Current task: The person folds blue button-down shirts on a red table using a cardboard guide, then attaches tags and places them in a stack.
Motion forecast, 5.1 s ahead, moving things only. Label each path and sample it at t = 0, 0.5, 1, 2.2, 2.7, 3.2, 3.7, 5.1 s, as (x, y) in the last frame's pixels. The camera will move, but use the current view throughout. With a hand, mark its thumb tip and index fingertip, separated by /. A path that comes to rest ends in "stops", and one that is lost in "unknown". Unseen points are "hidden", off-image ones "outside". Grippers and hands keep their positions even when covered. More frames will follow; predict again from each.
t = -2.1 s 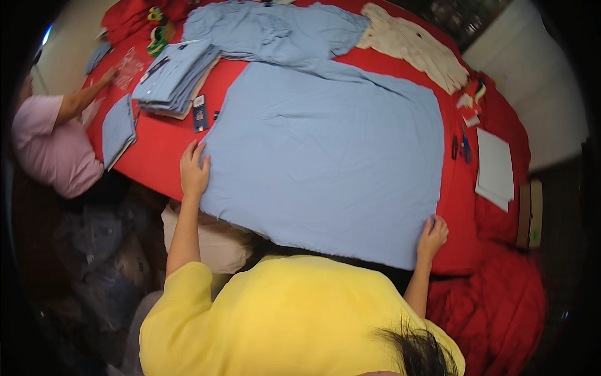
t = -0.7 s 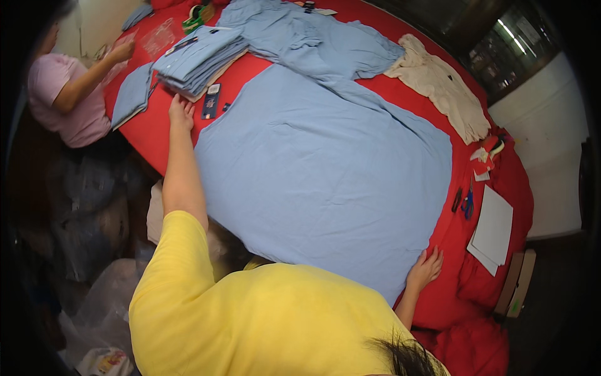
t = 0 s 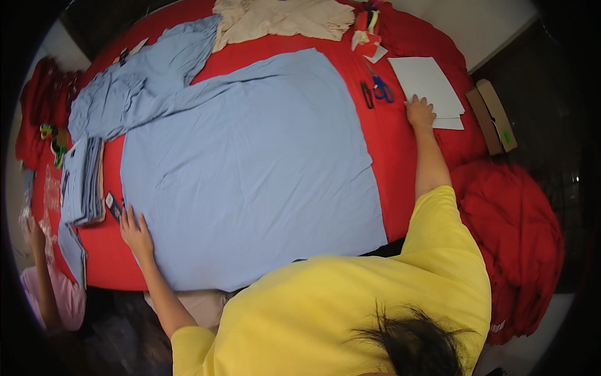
light blue button-down shirt: (254, 174) (254, 174) (254, 174) (253, 196) (264, 199) (264, 194) (252, 192) (237, 151)
cardboard sheet: (427, 86) (176, 137) (152, 192) (122, 200) (124, 194) stops
left hand: (140, 214)/(130, 206) (147, 207)/(136, 199) (141, 217)/(132, 208) (152, 196)/(141, 176) (154, 202)/(152, 183) (156, 205)/(147, 184) (158, 204)/(155, 190) (156, 187)/(150, 178)
right hand: (408, 104)/(420, 100) (277, 130)/(264, 117) (191, 138)/(188, 133) (170, 184)/(162, 175) (392, 142)/(390, 130) (336, 121)/(351, 102) (198, 234)/(184, 226) (235, 131)/(238, 122)

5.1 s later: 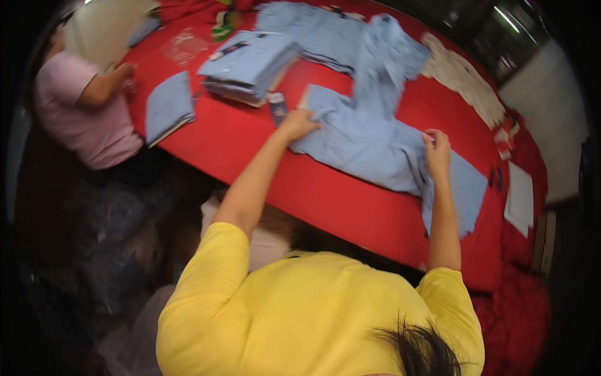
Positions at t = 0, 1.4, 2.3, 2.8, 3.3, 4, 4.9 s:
light blue button-down shirt: (380, 150) (386, 158) (395, 152) (401, 157) (401, 160) (382, 143) (373, 145)
left hand: (317, 128)/(308, 117) (309, 107)/(307, 100) (306, 111)/(311, 106) (351, 118)/(359, 115) (397, 126)/(395, 117) (408, 162)/(401, 142) (424, 163)/(424, 148)
right hand: (420, 137)/(423, 133) (426, 118)/(428, 107) (449, 170)/(448, 166) (463, 197)/(466, 187) (467, 206)/(476, 209) (427, 163)/(436, 150) (440, 170)/(442, 170)

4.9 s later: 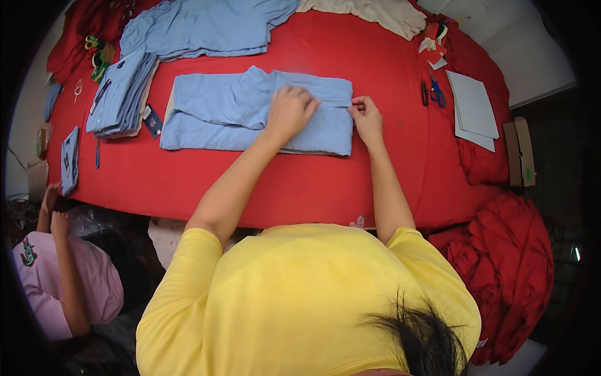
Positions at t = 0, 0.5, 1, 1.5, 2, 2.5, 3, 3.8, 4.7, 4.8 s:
light blue button-down shirt: (255, 113) (255, 112) (237, 112) (212, 108) (271, 113) (285, 99) (288, 111) (278, 164) (135, 107) (112, 103)
cardboard sheet: (170, 103) (170, 103) (170, 103) hidden hidden hidden hidden (271, 104) (137, 67) (122, 59)
left hand: (319, 108)/(314, 92) (350, 94)/(341, 87) (325, 93)/(304, 73) (176, 104)/(164, 98) (241, 127)/(228, 110) (247, 121)/(228, 109) (236, 126)/(225, 119) (228, 95)/(228, 91) (112, 95)/(116, 85) (89, 92)/(93, 82)
right hand: (349, 107)/(353, 106) (345, 121)/(350, 120) (366, 76)/(329, 81) (295, 113)/(286, 110) (290, 88)/(299, 69) (274, 139)/(273, 114) (293, 166)/(294, 155) (322, 91)/(315, 93) (221, 59)/(200, 54) (191, 49)/(172, 46)

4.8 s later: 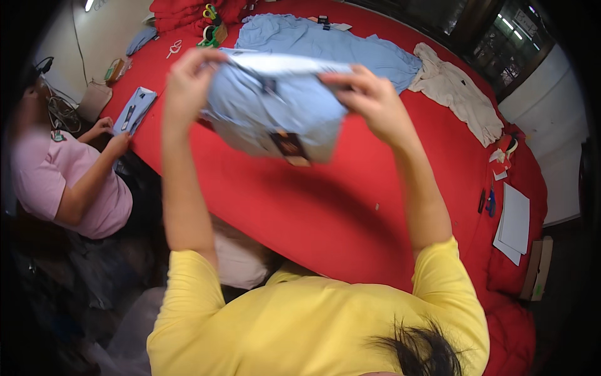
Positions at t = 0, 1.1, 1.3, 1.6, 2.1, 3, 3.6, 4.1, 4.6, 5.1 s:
light blue button-down shirt: (274, 108) (216, 78) (207, 74) stops
cardboard sheet: (282, 64) (231, 48) hidden hidden hidden hidden hidden hidden hidden hidden
light blue button-down shirt: (327, 45) (319, 55) (349, 133) (345, 214) (376, 217) (402, 160) (384, 200) (371, 204) (369, 201) (384, 197)
left hand: (215, 65)/(223, 59) (223, 75)/(210, 55) (255, 61)/(241, 52) (361, 135)/(345, 126) (191, 79)/(202, 71) (373, 189)/(364, 186) (287, 180)/(276, 171) (255, 184)/(254, 175) (354, 119)/(350, 100) (332, 91)/(321, 73)
right hand: (345, 97)/(326, 81) (379, 107)/(385, 107) (370, 222)/(370, 218) (384, 140)/(387, 133) (512, 199)/(507, 188) (432, 224)/(435, 219) (436, 251)/(451, 243) (436, 256)/(447, 246) (448, 160)/(457, 154) (502, 218)/(516, 220)

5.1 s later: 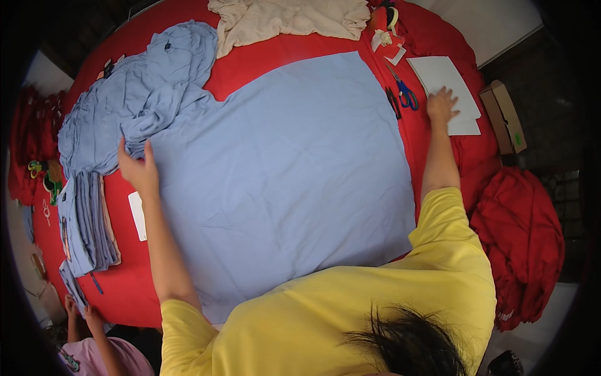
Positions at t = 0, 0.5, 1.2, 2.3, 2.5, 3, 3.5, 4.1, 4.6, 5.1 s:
light blue button-down shirt: (282, 179) (274, 191) (280, 193) (280, 193) (280, 193) (272, 193) (280, 205) (287, 207) (276, 206) (280, 211)
cardboard sheet: (445, 87) (430, 98) (186, 242) (195, 223) (194, 223) (189, 230) (159, 256) (144, 215) stops
left hand: (146, 143)/(125, 138) (157, 214)/(144, 203) (165, 262)/(157, 253) (201, 219)/(169, 208) (202, 219)/(169, 207) (205, 226)/(171, 216) (183, 232)/(160, 217) (180, 231)/(178, 218) (182, 239)/(179, 217) (192, 242)/(188, 229)
right hand: (428, 94)/(445, 86) (448, 101)/(444, 92) (203, 162)/(199, 157) (391, 184)/(402, 167) (340, 144)/(346, 123) (158, 162)/(155, 156) (185, 231)/(176, 223) (406, 170)/(402, 162) (366, 133)/(376, 113) (285, 294)/(274, 304)

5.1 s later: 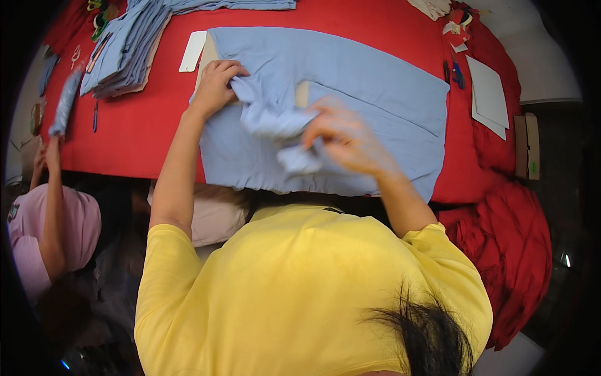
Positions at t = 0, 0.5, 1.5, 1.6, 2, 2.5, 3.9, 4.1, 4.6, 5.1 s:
light blue button-down shirt: (324, 113) (325, 113) (319, 77) (324, 80) (334, 84) (330, 87) (329, 87) (332, 84) (331, 91) (330, 90)
left hand: (239, 88)/(244, 73) (248, 85)/(245, 56) (236, 58)/(227, 52) (239, 58)/(229, 52) (234, 55)/(225, 55) (225, 56)/(216, 53) (230, 55)/(220, 53) stops
right hand: (324, 146)/(310, 148) (350, 104)/(352, 91) (402, 181)/(411, 172) (407, 175)/(412, 166) (452, 112)/(452, 111) (418, 105)/(433, 95) (426, 233)/(431, 230) (436, 132)/(440, 137) (411, 73)/(412, 73) (427, 72)/(423, 76)

